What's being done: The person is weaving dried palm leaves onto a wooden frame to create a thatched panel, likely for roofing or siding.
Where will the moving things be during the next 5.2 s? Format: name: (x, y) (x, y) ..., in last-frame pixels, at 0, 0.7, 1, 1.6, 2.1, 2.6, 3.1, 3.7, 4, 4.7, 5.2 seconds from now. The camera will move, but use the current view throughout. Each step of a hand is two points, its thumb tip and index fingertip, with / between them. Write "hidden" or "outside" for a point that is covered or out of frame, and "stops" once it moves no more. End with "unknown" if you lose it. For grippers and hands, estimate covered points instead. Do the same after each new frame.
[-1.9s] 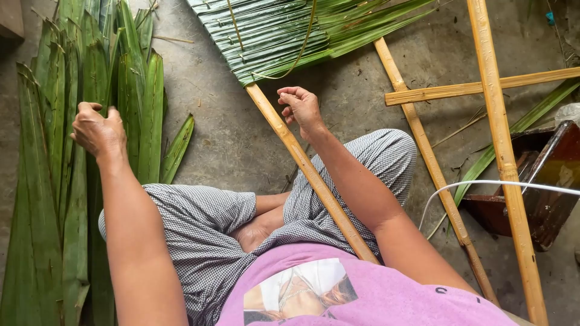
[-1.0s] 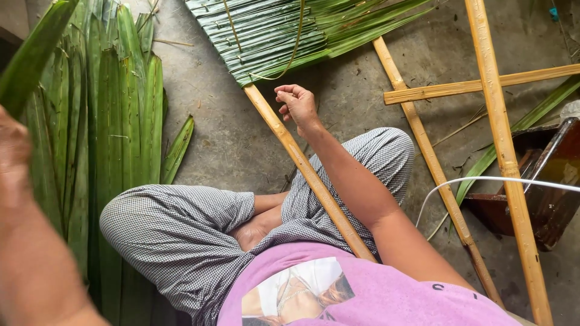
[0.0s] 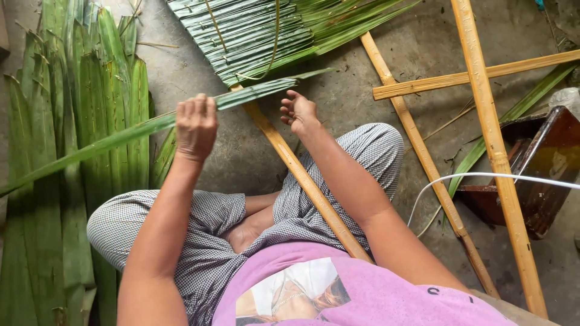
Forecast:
pair of long palm leaves: (150, 127) (150, 130) (171, 129) (182, 120) (186, 125) (186, 123) (188, 124) (191, 122) (194, 120) (169, 125) (173, 125)
left hand: (207, 102)/(210, 97) (199, 91)/(193, 84) (196, 91)/(198, 88) (202, 85)/(204, 84) (201, 95)/(205, 92) (200, 94)/(204, 91) (200, 96)/(205, 92) (204, 92)/(208, 90) (205, 91)/(209, 89) (217, 81)/(219, 77) (255, 101)/(235, 83)
right hand: (291, 103)/(290, 91) (280, 96)/(285, 99) (292, 93)/(294, 95) (305, 79)/(303, 85) (307, 72)/(309, 80) (262, 82)/(271, 91) (259, 80)/(267, 89) (261, 78)/(266, 88) (262, 77)/(270, 84) (267, 71)/(278, 77) (266, 69)/(276, 75)

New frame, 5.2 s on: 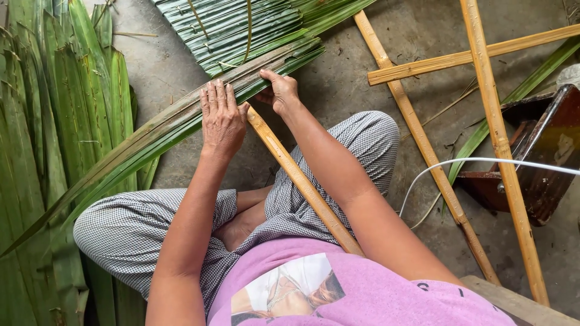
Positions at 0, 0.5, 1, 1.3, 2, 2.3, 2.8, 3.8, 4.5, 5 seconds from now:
pair of long palm leaves: (168, 129) (169, 128) (168, 130) (173, 137) (238, 88) (240, 83) (248, 81) (258, 72) (273, 71) (271, 68)
left hand: (249, 103)/(228, 85) (244, 98)/(227, 85) (207, 103)/(206, 106) (218, 89)/(211, 101) (228, 77)/(220, 87) (228, 77)/(219, 84) (227, 79)/(222, 84) (221, 77)/(225, 82) (219, 108)/(232, 107) (216, 101)/(233, 104)
right hand: (260, 69)/(270, 74) (249, 73)/(255, 80) (244, 75)/(253, 81) (245, 77)/(256, 83) (243, 78)/(255, 83) (244, 77)/(258, 100) (253, 68)/(251, 83) (262, 56)/(263, 71) (260, 61)/(268, 79) (256, 57)/(263, 75)

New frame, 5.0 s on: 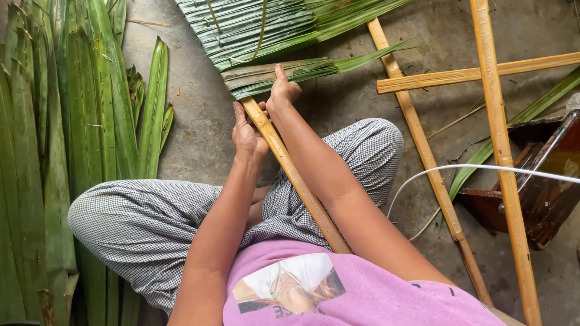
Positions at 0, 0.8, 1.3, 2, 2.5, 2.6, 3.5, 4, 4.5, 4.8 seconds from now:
pair of long palm leaves: (290, 72) (288, 65) (287, 62) stops
left hand: (233, 101)/(249, 105) (226, 97)/(256, 108) (226, 96)/(257, 108) (226, 87)/(244, 90) (224, 83)/(243, 87) (225, 83)/(242, 86) (224, 80)/(242, 84) (222, 62)/(216, 60) (225, 58)/(205, 53) (211, 50)/(195, 52)
right hand: (277, 61)/(281, 79) (280, 56)/(277, 75) (279, 55)/(278, 74) (277, 54)/(281, 73) (277, 53)/(280, 72) (277, 53)/(280, 72) (274, 47)/(277, 66) (272, 47)/(274, 64) (250, 55)/(260, 71) (248, 57)/(258, 70)

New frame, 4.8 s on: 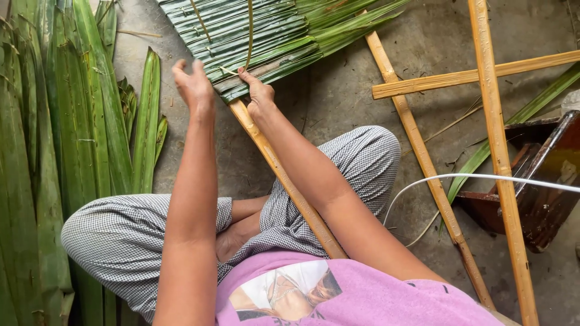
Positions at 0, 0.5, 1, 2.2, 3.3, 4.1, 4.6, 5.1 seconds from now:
thin binding strip: (251, 31) (247, 23) (213, 24) (245, 84) (330, 144) (311, 102) (308, 114) (323, 121)
left hand: (201, 59)/(185, 61) (204, 32)/(208, 31) (192, 16)/(195, 21) (210, 64)/(213, 65) (223, 72)/(223, 72) (224, 87)/(226, 85) (211, 113)/(208, 96) (220, 94)/(225, 92)
right hand: (238, 65)/(249, 77) (241, 71)/(242, 81) (241, 72)/(241, 79) (238, 75)/(242, 80) (242, 73)/(240, 76) (239, 63)/(239, 71) stops

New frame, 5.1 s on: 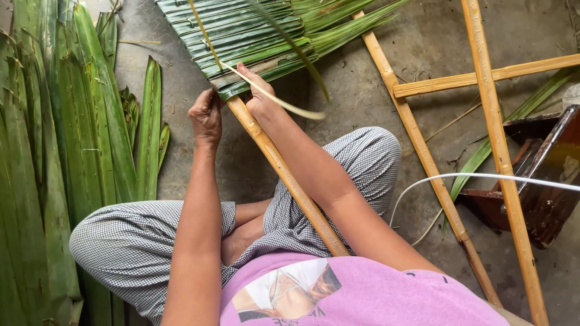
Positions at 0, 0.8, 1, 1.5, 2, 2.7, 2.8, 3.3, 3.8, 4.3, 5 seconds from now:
thin binding strip: (319, 114) (313, 97) (310, 84) (299, 93) (279, 71) (170, 49) (152, 43) (179, 38) (204, 17) (198, 23) (199, 23)
left hand: (218, 93)/(224, 91) (236, 96)/(236, 105) (235, 94)/(235, 99) (207, 102)/(208, 96) (227, 82)/(227, 85) outside outside outside (208, 47)/(205, 44) (212, 52)/(213, 50) (206, 58)/(206, 49)
right hand: (238, 59)/(237, 69) (231, 61)/(245, 79) (231, 65)/(243, 80) (232, 65)/(249, 82) (236, 70)/(249, 83) (239, 80)/(243, 92) (239, 80)/(244, 92) (241, 79)/(244, 88) (237, 76)/(237, 82) stops

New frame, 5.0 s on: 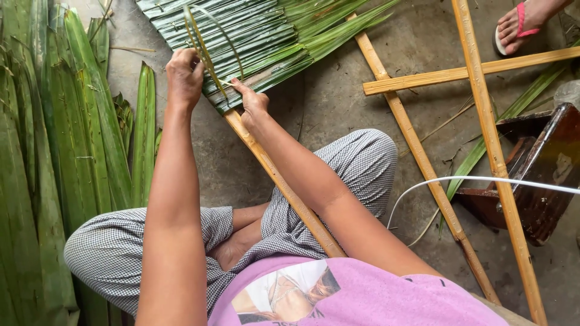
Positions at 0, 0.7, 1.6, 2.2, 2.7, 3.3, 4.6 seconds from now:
thin binding strip: (195, 27) (200, 37) (231, 49) (243, 106) (276, 68) (253, 92) (300, 164)
left hand: (203, 61)/(202, 53) (235, 92)/(233, 104) (235, 111)/(242, 88) (253, 109)/(260, 108) (284, 135)/(282, 108) (256, 117)/(269, 113) (301, 175)/(305, 185)
right hand: (235, 79)/(236, 87) (235, 80)/(249, 91) (240, 81)/(248, 93) (236, 84)/(243, 97) (243, 102)/(239, 88) (230, 80)/(240, 93) (229, 77)/(244, 90)

